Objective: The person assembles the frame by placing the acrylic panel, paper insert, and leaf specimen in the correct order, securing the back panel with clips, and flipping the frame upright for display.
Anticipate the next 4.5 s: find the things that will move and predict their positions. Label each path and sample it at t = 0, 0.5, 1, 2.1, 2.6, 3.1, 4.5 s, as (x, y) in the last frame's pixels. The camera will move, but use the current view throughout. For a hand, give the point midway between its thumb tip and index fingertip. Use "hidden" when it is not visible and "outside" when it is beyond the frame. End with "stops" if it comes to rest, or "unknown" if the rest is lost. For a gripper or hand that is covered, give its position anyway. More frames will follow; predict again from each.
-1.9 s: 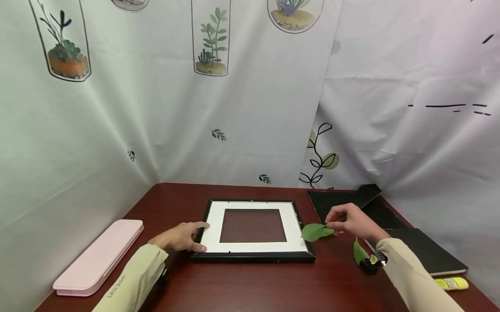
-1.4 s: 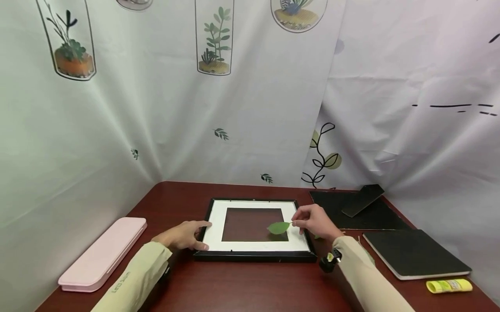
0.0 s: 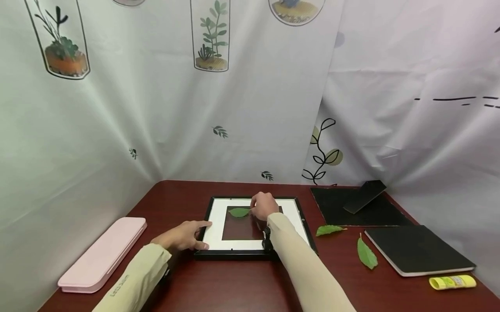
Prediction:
broad serrated green leaf: (328, 230) (328, 230) (328, 230) (328, 229) (322, 219) (306, 213) (242, 227)
right hand: (247, 213) (269, 197) (318, 213) (348, 236) (341, 222) (322, 216) (255, 223)

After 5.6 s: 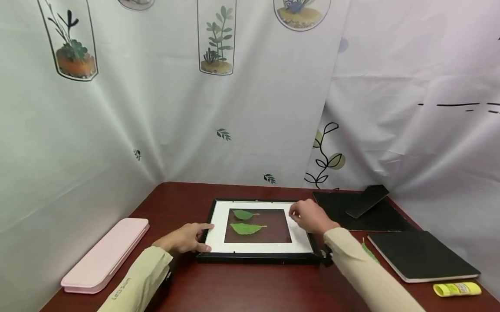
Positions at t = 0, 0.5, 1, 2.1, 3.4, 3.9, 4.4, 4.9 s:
slender green leaf: (369, 251) (369, 251) (369, 251) (343, 241) (275, 222) (270, 222) stops
right hand: (289, 219) (332, 237) (366, 246) (356, 238) (289, 227) (284, 231) stops

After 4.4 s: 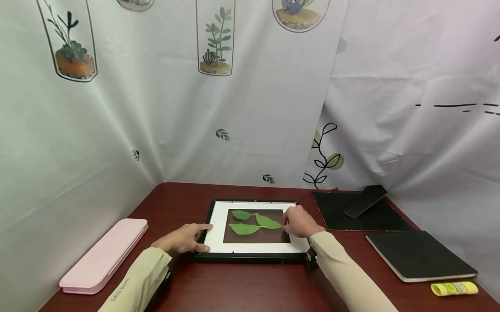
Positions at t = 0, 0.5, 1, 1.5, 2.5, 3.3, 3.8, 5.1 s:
black frame back panel with stand: (360, 211) (360, 211) (360, 211) (360, 211) (350, 209) (341, 211) (345, 207) (290, 195)
left hand: (205, 242) (205, 242) (205, 243) (206, 244) (207, 243) (205, 243) (206, 243) (263, 194)
right hand: (280, 233) (282, 232) (308, 223) (343, 213) (348, 207) (338, 207) (348, 196) (296, 183)

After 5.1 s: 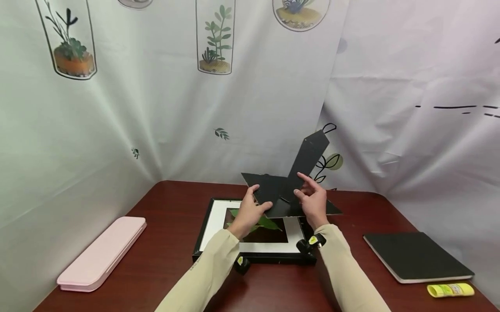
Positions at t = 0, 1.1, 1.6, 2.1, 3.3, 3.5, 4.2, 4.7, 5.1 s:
black frame back panel with stand: (287, 196) (257, 199) (255, 205) (257, 213) (256, 224) stops
left hand: (261, 193) (218, 200) (211, 207) (211, 219) (208, 226) (209, 227) (202, 228) stops
right hand: (294, 183) (292, 194) (295, 203) (295, 210) (294, 221) (294, 222) (293, 222) (292, 222) (291, 226)

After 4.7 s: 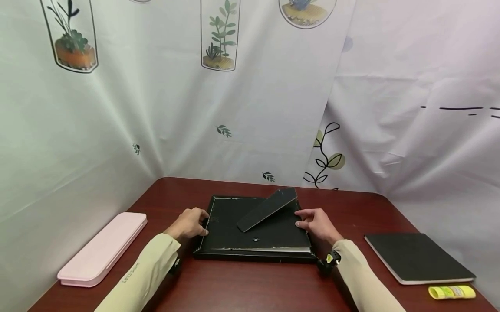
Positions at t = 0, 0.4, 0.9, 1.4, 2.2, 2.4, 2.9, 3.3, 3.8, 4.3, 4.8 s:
left hand: (202, 228) (203, 228) (203, 227) (203, 228) (206, 233) stops
right hand: (293, 221) (293, 225) (297, 226) (296, 224) (294, 231) (294, 233) (293, 236) (294, 238) (298, 238) (288, 215) (282, 196)

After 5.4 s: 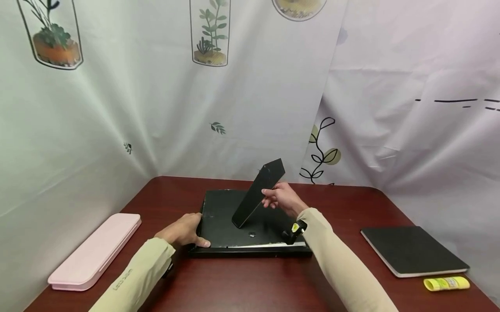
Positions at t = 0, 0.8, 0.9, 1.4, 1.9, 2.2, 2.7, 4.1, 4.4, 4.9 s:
left hand: (201, 235) (203, 235) (203, 235) (203, 235) (205, 235) (209, 236) (209, 235) (218, 231) (217, 230) (214, 229)
right hand: (259, 198) (279, 217) (288, 223) (293, 231) (293, 234) (288, 236) (283, 234) (282, 235) (282, 235) (293, 217)

